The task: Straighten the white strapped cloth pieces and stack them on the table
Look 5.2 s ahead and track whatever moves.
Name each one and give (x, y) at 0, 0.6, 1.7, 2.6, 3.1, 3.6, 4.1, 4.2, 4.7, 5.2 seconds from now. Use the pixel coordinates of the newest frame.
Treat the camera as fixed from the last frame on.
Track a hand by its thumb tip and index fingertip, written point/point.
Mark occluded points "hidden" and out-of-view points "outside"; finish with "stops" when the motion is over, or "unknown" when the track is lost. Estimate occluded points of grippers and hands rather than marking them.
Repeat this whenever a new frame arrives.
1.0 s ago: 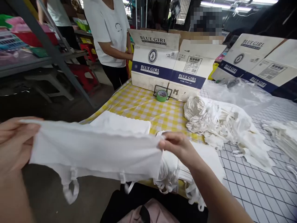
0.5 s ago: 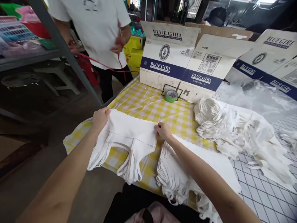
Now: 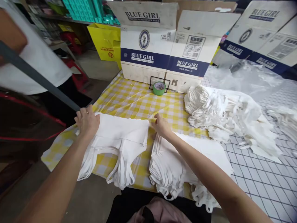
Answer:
white strapped cloth piece: (193, 155) (193, 148) (196, 147) (197, 142) (202, 151) (207, 156) (212, 161) (213, 160) (206, 155) (201, 155)
left hand: (100, 114)/(94, 106) (191, 172)/(187, 159) (182, 156)/(183, 155) (179, 141)/(178, 141) (179, 168)/(177, 161) (184, 195)/(177, 181) (185, 193)/(180, 183) (187, 195)/(181, 186) (188, 201)/(183, 190) (197, 216)/(200, 205)
right hand: (154, 123)/(154, 118) (227, 166)/(225, 168) (224, 161)/(218, 160) (220, 149)/(216, 151) (253, 170)/(249, 167) (277, 202)/(268, 195) (285, 208)/(270, 199) (283, 206)/(268, 198) (268, 203)/(256, 199) (252, 209)/(242, 206)

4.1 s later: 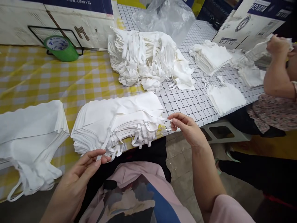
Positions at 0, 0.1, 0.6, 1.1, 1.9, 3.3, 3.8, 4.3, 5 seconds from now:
white strapped cloth piece: (122, 113) (123, 112) (118, 110) (108, 113) (116, 106) outside hidden outside outside
left hand: (102, 158)/(103, 151) (105, 158)/(106, 152) (109, 161)/(113, 154) (115, 168)/(124, 156) (90, 105)/(85, 114) outside/(10, 87) unknown
right hand: (175, 119)/(170, 119) (173, 119)/(168, 118) (166, 123)/(162, 125) (158, 133)/(156, 135) (150, 94)/(152, 95) (153, 60)/(156, 71) unknown

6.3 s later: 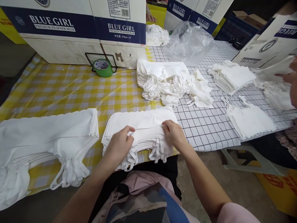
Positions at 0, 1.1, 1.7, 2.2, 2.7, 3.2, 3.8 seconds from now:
left hand: (129, 136)/(134, 132) (122, 125)/(124, 124) (114, 165)/(121, 156) (126, 176)/(130, 166) (136, 188)/(145, 173) (109, 133)/(110, 132) (118, 116)/(113, 119)
right hand: (166, 125)/(162, 126) (165, 118)/(164, 120) (190, 139)/(186, 138) (193, 146)/(188, 145) (188, 154)/(181, 151) (180, 114)/(178, 116) (167, 108)/(167, 110)

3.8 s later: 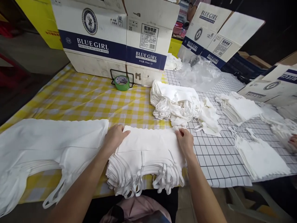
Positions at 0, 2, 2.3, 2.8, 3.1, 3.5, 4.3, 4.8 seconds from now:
white strapped cloth piece: (148, 144) (10, 173) (62, 147) (62, 143) (55, 139) stops
white strapped cloth piece: hidden (136, 158) (136, 158) (136, 158) (136, 158) (151, 149) (153, 142) (152, 142)
left hand: (129, 131)/(123, 133) outside outside/(2, 133) (16, 128)/(8, 118) (109, 157)/(111, 148) (142, 166)/(144, 162) (134, 140)/(138, 141) (133, 143)/(136, 140)
right hand: (177, 130)/(177, 132) (81, 144)/(85, 147) (101, 129)/(101, 131) (107, 127)/(108, 125) (160, 139)/(159, 139) (171, 157)/(170, 152) (173, 147)/(169, 143) (172, 142)/(170, 144)

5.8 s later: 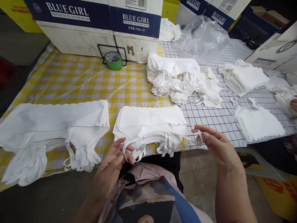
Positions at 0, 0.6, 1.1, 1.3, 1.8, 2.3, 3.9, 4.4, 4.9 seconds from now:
white strapped cloth piece: (151, 120) (153, 119) (151, 119) (151, 120) (150, 119) (153, 115) outside (61, 127) (59, 120)
left hand: (122, 154)/(125, 140) (126, 150)/(127, 139) (120, 122)/(119, 115) (124, 113)/(120, 115) (128, 109)/(121, 115) (125, 105)/(122, 110) unknown
right hand: (205, 133)/(197, 127) (200, 136)/(190, 131) (191, 114)/(186, 115) (180, 109)/(180, 112) (175, 106)/(176, 109) (184, 101)/(183, 103) (51, 158)/(66, 161) (98, 109)/(101, 112) (130, 104)/(130, 104)

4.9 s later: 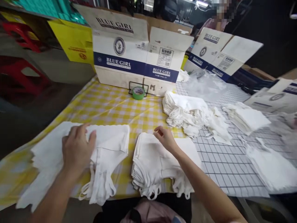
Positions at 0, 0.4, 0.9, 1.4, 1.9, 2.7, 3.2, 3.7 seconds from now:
white strapped cloth piece: (167, 152) (171, 150) (175, 151) (174, 146) (172, 144) (177, 152) (175, 151) (171, 150)
left hand: (95, 133)/(91, 125) (166, 170)/(167, 160) (160, 167)/(163, 162) (157, 146)/(157, 149) (159, 144)/(157, 148) (153, 171)/(152, 163) (157, 186)/(155, 177) (151, 186)/(148, 173)
right hand: (156, 133)/(155, 132) (193, 161)/(191, 161) (193, 161)/(188, 159) (192, 150)/(188, 151) (190, 148)/(187, 150) (210, 164)/(207, 160) (222, 176)/(216, 173) (214, 182)/(208, 180)

